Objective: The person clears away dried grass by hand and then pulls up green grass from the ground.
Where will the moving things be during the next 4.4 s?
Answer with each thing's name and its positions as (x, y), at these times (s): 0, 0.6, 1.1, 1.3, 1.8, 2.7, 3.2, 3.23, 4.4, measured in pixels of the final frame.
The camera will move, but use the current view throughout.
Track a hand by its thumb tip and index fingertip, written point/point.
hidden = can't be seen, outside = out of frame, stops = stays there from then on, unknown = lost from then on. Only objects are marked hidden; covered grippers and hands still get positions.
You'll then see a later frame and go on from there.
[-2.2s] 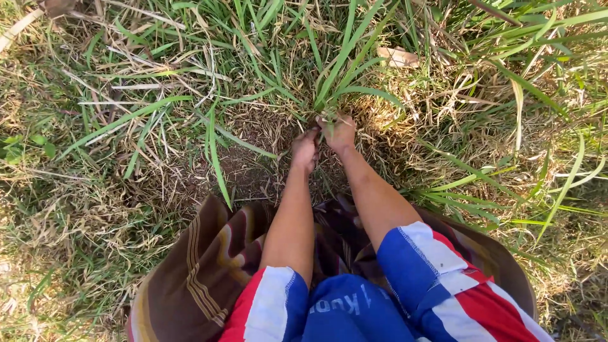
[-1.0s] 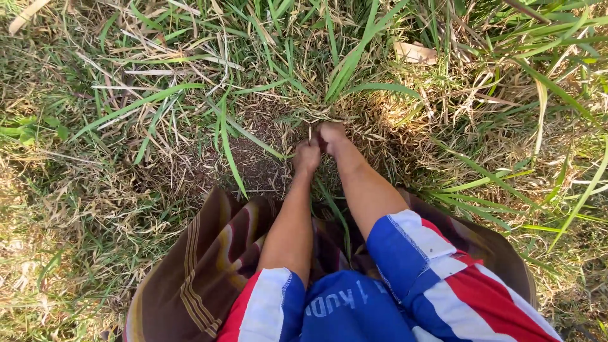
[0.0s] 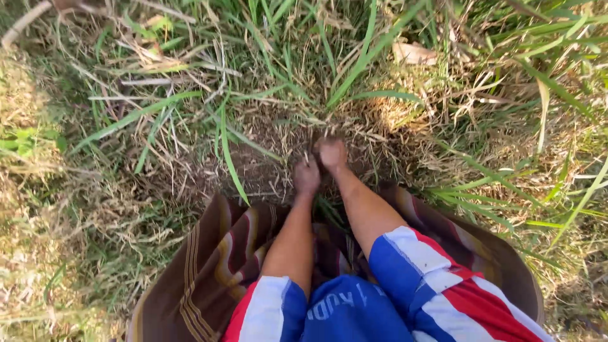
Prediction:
bunch of green grass: (321, 199) (317, 181) (311, 172) (321, 188) (321, 189) (311, 194) (311, 188) (312, 187) (312, 196)
left hand: (313, 157)/(310, 160) (304, 136)/(310, 143) (305, 145)/(308, 147) (302, 140)/(305, 145) (310, 140)/(314, 143) (315, 137)/(310, 133) (307, 131)/(305, 142) (307, 133)/(306, 143) (320, 163)/(322, 169)
right hand: (318, 142)/(314, 148) (322, 127)/(315, 131) (317, 137)/(314, 142) (324, 144)/(324, 147) (328, 139)/(327, 139) (323, 134)/(323, 134) (316, 149)/(314, 146) (313, 151)/(313, 148) (317, 151)/(327, 147)

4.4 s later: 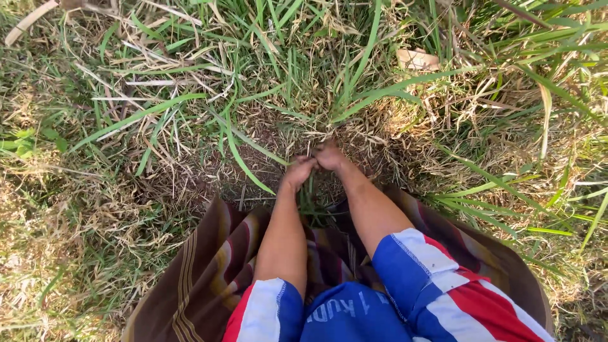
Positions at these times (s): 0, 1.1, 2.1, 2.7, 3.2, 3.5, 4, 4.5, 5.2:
bunch of green grass: (308, 192) (313, 189) (315, 197) (326, 210) (317, 209) (312, 194) (303, 182) (301, 181) (294, 165)
left hand: (316, 159)/(318, 165) (304, 141)/(307, 145) (305, 155)/(311, 153) (311, 156)/(314, 164) (294, 150)/(304, 153) (303, 136)/(304, 141) (314, 133)/(305, 129) (290, 133)/(281, 138) (302, 145)/(303, 144)
right hand: (313, 147)/(323, 143) (318, 142)/(317, 145) (317, 142)/(320, 143) (313, 150)/(318, 148) (314, 141)/(318, 142) (325, 125)/(327, 118) (317, 132)/(314, 125) (326, 133)/(325, 127) (323, 131)/(314, 133)

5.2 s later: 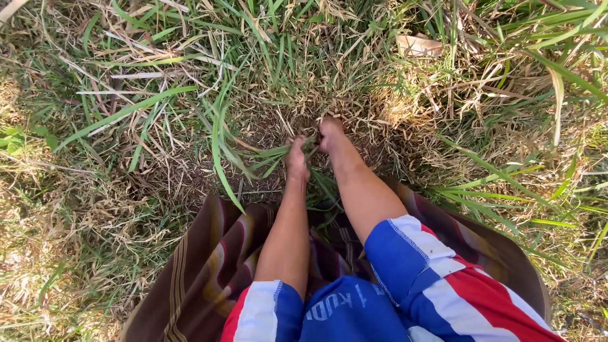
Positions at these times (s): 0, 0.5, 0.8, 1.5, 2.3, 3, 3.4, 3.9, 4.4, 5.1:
bunch of green grass: (295, 160) (313, 184) (320, 182) (321, 197) (304, 194) (303, 181) (315, 183) (289, 111) (308, 141) (311, 130)
left hand: (303, 138)/(304, 138) (309, 130)/(304, 130) (313, 128)/(307, 133) (315, 136)/(316, 138) (306, 129)/(303, 135) (310, 115)/(312, 123) (317, 117)/(318, 121) (255, 67)/(260, 67) (318, 128)/(311, 125) (320, 108)/(318, 110)
right hand: (324, 124)/(315, 127) (326, 133)/(323, 139) (320, 133)/(317, 138) (320, 145)/(319, 152) (328, 127)/(331, 116) (327, 124)/(328, 125) (326, 129)/(328, 121) (300, 89)/(299, 71) (338, 139)/(349, 114) (338, 110)/(338, 101)

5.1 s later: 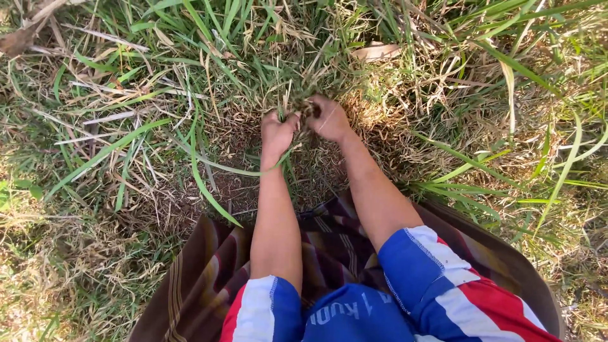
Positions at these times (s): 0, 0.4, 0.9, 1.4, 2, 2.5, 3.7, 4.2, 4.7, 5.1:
bunch of green grass: (291, 138) (286, 144) (300, 177) (307, 170) (303, 168) (301, 179) (305, 175) (310, 178) (313, 183) (315, 182)
left hand: (296, 116)/(295, 118) (284, 109)/(284, 107) (295, 121)/(311, 126) (296, 121)/(301, 121) (286, 124)/(297, 122) (299, 138)/(298, 143) (316, 126)/(316, 126) (319, 128)/(314, 129) (324, 132)/(306, 133) (321, 128)/(300, 132)
right hand: (314, 115)/(314, 106) (300, 120)/(303, 126) (302, 100)/(302, 117) (298, 91)/(301, 106) (312, 128)/(318, 124) (323, 121)/(319, 110) (336, 135)/(340, 117) (335, 135)/(338, 120) (330, 136)/(336, 128) (335, 133)/(344, 134)

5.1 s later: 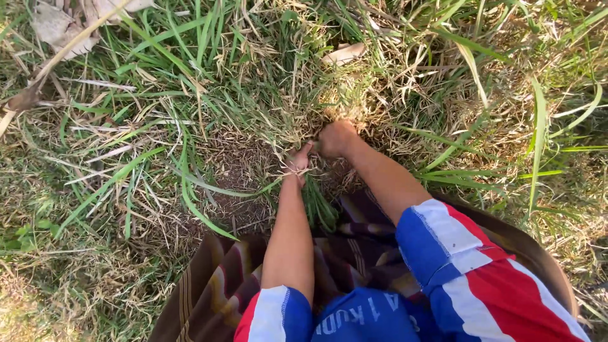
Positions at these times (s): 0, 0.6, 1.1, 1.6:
bunch of green grass: (315, 195) (317, 190) (293, 160) (318, 185)
tan dry leaf piece: (344, 54) (344, 54) (344, 54) (330, 102)
left hand: (312, 141)/(294, 148) (319, 147)/(312, 143) (271, 103)/(273, 108) (288, 136)/(295, 141)
right hand: (325, 144)/(334, 143) (315, 138)/(334, 140) (288, 92)/(288, 85) (299, 135)/(297, 133)

